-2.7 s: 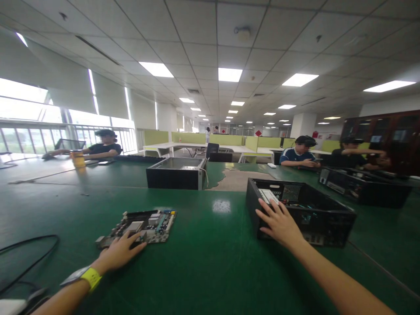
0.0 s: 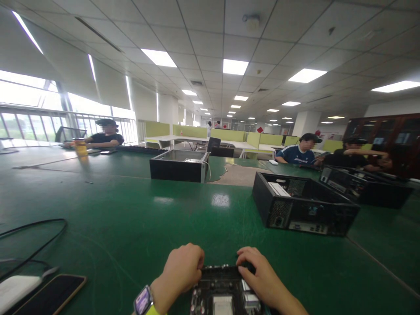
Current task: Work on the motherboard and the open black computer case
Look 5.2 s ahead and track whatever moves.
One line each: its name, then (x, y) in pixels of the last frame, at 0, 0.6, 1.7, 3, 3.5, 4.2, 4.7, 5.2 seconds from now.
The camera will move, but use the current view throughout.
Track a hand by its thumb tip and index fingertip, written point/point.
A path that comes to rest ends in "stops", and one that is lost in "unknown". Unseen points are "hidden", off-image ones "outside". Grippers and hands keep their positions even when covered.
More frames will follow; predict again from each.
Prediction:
loose black motherboard: (225, 295) (225, 294) (225, 293) (225, 293) (225, 292) (166, 247) (125, 225) (126, 224)
left hand: (194, 271)/(200, 271) (193, 273)/(200, 271) (193, 273)/(200, 271) (244, 307)/(243, 303) unknown
right hand: (242, 269)/(238, 269) (242, 269)/(239, 270) (244, 270)/(239, 269) (242, 270)/(238, 265) (241, 267)/(237, 261) (276, 210)/(281, 203) (276, 197)/(285, 194) (284, 206)/(288, 203)

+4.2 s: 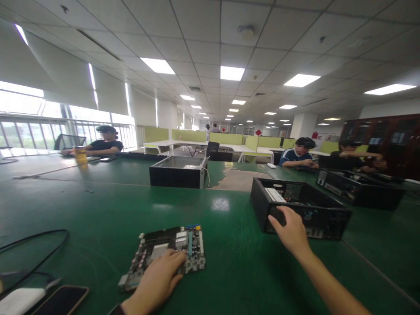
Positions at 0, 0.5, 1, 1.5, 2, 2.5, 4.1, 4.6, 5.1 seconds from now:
loose black motherboard: (167, 255) (127, 234) stops
open black computer case with teal fan: (299, 208) (299, 208) (304, 207) (300, 208) (298, 209) (287, 231) (245, 291) stops
left hand: (177, 277)/(188, 260) (148, 241)/(153, 228) (244, 222)/(244, 214) (238, 254)/(241, 243) (218, 262)/(223, 255) (251, 221)/(254, 223) (232, 283)/(229, 276) unknown
right hand: (272, 216)/(277, 209) (273, 203)/(282, 199) (280, 212)/(285, 208) (270, 206)/(282, 202) (263, 208)/(278, 203) (247, 243)/(262, 231) (255, 264)/(248, 256) stops

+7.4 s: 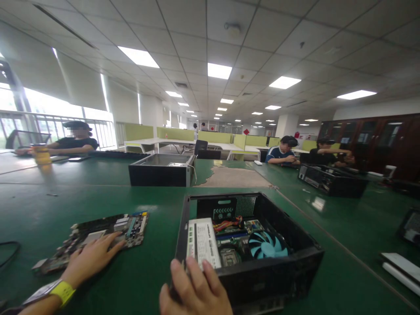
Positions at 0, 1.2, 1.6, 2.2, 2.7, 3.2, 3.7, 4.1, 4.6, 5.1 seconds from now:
loose black motherboard: (98, 240) (196, 276) (223, 287) (221, 289) stops
left hand: (121, 240)/(120, 234) (213, 307)/(217, 286) (226, 286)/(227, 284) (197, 263)/(202, 262) stops

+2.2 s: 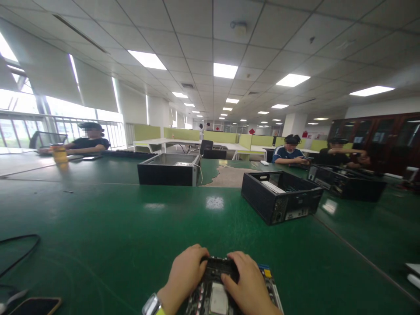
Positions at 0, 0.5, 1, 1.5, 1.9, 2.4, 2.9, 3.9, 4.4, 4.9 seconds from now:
left hand: (204, 263)/(209, 262) (205, 262)/(208, 261) (205, 261)/(208, 261) (204, 259)/(209, 260) (205, 260)/(208, 262) (204, 260)/(207, 261) (205, 260)/(208, 262) (204, 264)/(209, 262) (249, 305)/(247, 300) outside
right hand: (228, 275)/(226, 258) (227, 277)/(226, 260) (227, 276)/(226, 258) (232, 267)/(229, 256) (240, 261)/(231, 258) (239, 261)/(230, 260) (238, 264)/(229, 262) (236, 264)/(229, 260) (239, 256)/(235, 246) (248, 239)/(248, 234)

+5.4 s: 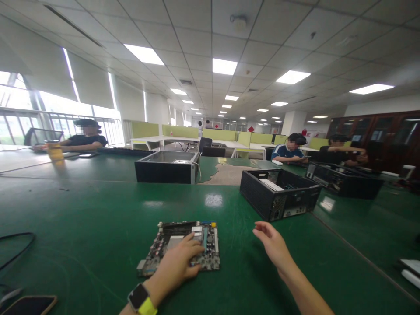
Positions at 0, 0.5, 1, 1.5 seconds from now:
loose black motherboard: (184, 248) (111, 232) (106, 232) (110, 231)
left hand: (198, 270)/(206, 253) (131, 238)/(133, 232) (147, 252)/(152, 246) (220, 232)/(222, 227)
right hand: (255, 230)/(254, 225) (262, 224)/(272, 208) (265, 191)/(276, 185) (261, 198)/(268, 198)

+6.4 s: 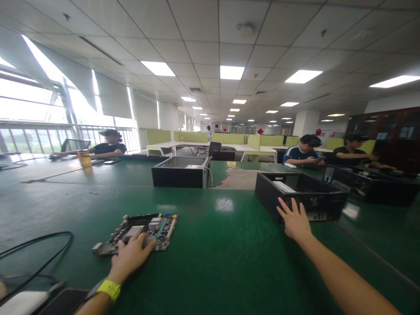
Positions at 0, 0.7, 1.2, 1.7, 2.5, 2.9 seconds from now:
right hand: (290, 223)/(276, 207) (249, 273)/(253, 249) (248, 285)/(251, 255) (246, 278)/(248, 257) stops

